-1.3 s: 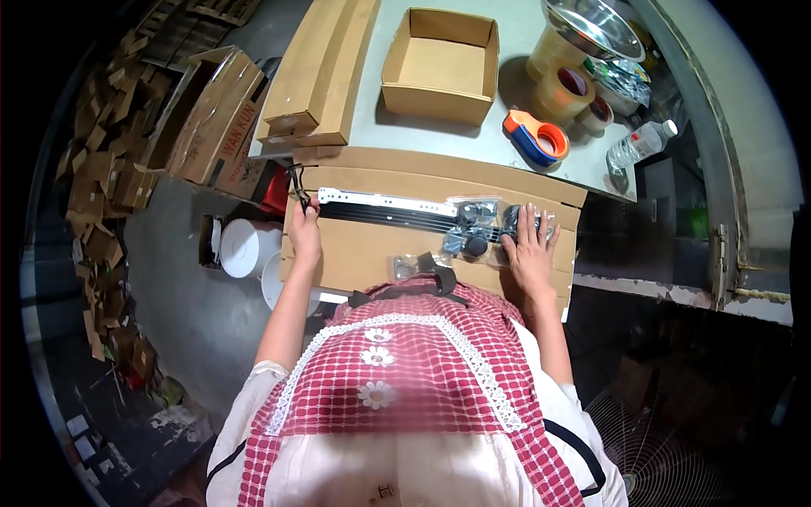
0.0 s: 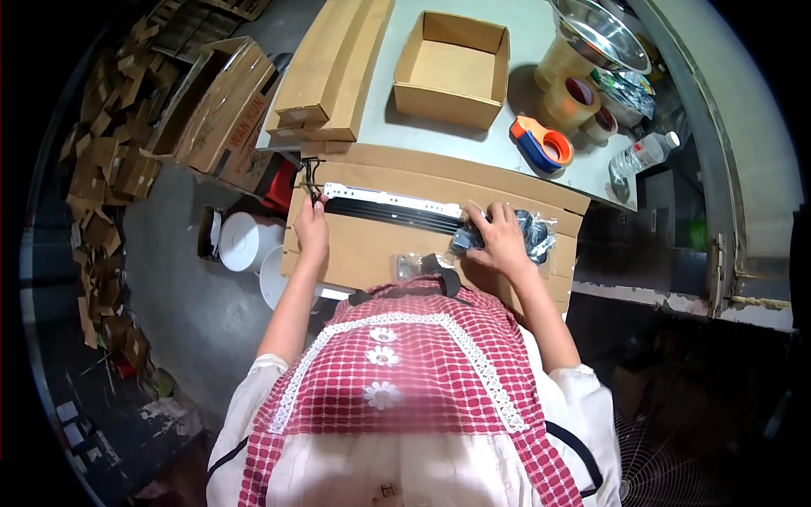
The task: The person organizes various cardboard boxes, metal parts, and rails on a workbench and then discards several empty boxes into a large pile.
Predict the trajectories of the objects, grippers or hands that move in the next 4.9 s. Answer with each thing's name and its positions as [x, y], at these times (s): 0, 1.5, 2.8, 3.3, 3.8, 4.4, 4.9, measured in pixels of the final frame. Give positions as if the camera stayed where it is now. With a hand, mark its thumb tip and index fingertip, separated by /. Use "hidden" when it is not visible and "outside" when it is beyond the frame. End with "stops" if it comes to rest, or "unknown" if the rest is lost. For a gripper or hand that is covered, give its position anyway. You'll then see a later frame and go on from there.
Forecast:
bunch of bent black metal rods: [310, 179] [398, 203] [512, 226] [495, 225] stops
clear bag of black caster wheels: [483, 232] [490, 231] [512, 237] [491, 232] [492, 234] [488, 228] [501, 231]
small clear bag of screws: [416, 266] [416, 266] [416, 266] [416, 266] [420, 264] [445, 233] [437, 232]
left hand: [317, 203]/[321, 195] [361, 238]/[369, 220] [498, 236]/[506, 221] [438, 237]/[444, 214] [413, 277]/[416, 253] [427, 238]/[440, 221] [399, 261]/[407, 240]
right hand: [475, 249]/[475, 205] [434, 259]/[426, 248] [531, 248]/[531, 228] [524, 237]/[527, 221] [450, 279]/[442, 259] [501, 253]/[501, 234] [488, 277]/[487, 258]

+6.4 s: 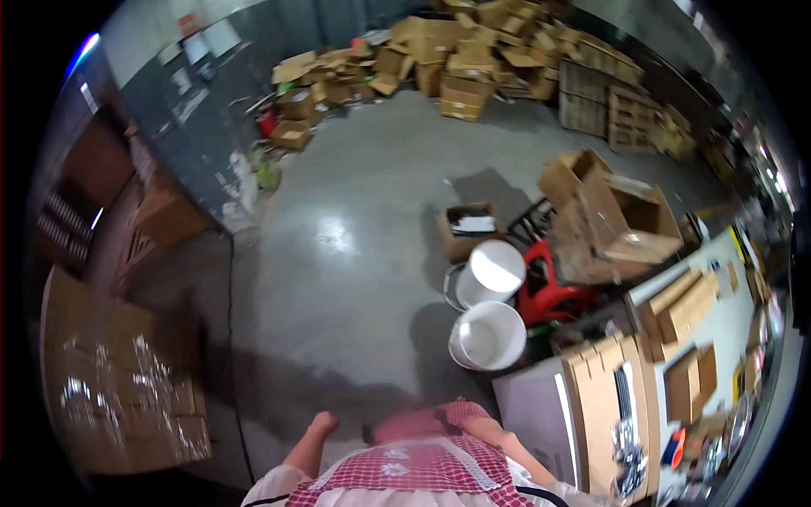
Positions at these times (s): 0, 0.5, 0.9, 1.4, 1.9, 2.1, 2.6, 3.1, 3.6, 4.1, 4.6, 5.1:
left hand: [336, 421]/[333, 422] [354, 362]/[351, 366] [331, 322]/[331, 328] [328, 169]/[327, 171] [434, 138]/[433, 142] [459, 129]/[457, 133] [511, 113]/[508, 115] [600, 149]/[600, 151] [614, 158]/[613, 161] [664, 191]/[662, 192] [729, 252]/[736, 255] [730, 265]/[735, 266]
right hand: [455, 426]/[455, 421] [427, 300]/[429, 301] [440, 218]/[442, 222] [453, 184]/[453, 189] [493, 138]/[495, 147] [511, 148]/[511, 153] [579, 128]/[579, 133] [646, 73]/[647, 72] [683, 104]/[680, 98] [705, 223]/[707, 231] [716, 255]/[720, 266] [732, 279]/[735, 293]

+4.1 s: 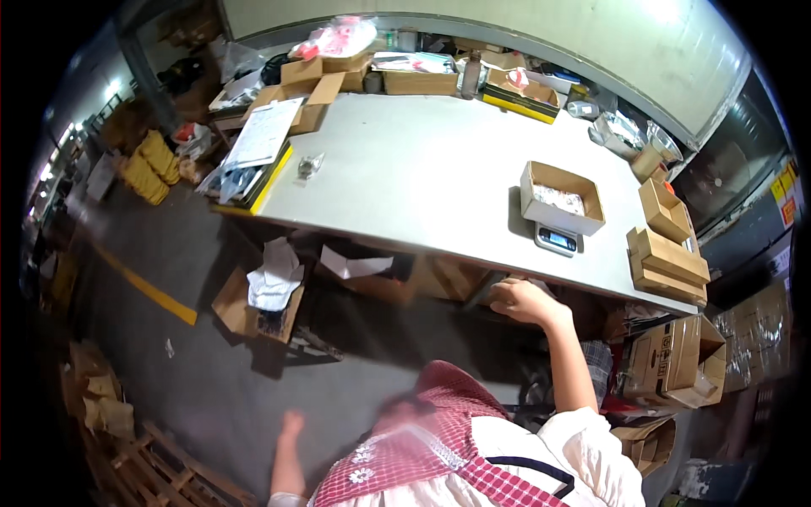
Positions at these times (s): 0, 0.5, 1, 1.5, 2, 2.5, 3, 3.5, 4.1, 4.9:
left hand: [296, 417]/[300, 417] [325, 194]/[323, 171] [320, 181]/[310, 166] [313, 176]/[305, 160] [316, 172]/[308, 158] [315, 172]/[307, 158] [317, 170]/[311, 158] [283, 350]/[278, 340] [298, 410]/[297, 408] [316, 193]/[316, 179]
right hand: [495, 309]/[495, 294] [433, 236]/[443, 213] [392, 166]/[406, 149] [367, 146]/[380, 132] [369, 147]/[381, 132] [370, 145]/[382, 130] [323, 216]/[316, 203] [337, 207]/[330, 192] [343, 202]/[341, 189] [377, 124]/[376, 125]

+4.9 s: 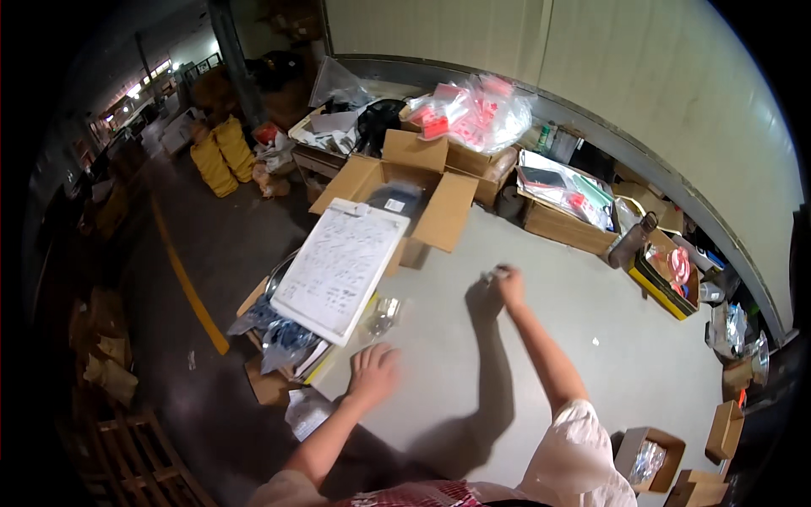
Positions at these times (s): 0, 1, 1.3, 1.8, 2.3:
smartphone in a clear plastic bag: [544, 179] [526, 209] [521, 243] [421, 422] [427, 453]
left hand: [388, 371]/[391, 353] [383, 371]/[384, 351] [384, 376]/[379, 358] [435, 409]/[450, 414] [447, 452]/[453, 448]
right hand: [488, 272]/[486, 270] [538, 220]/[533, 225] [536, 266]/[529, 272] [487, 406]/[481, 408] [456, 418]/[447, 411]

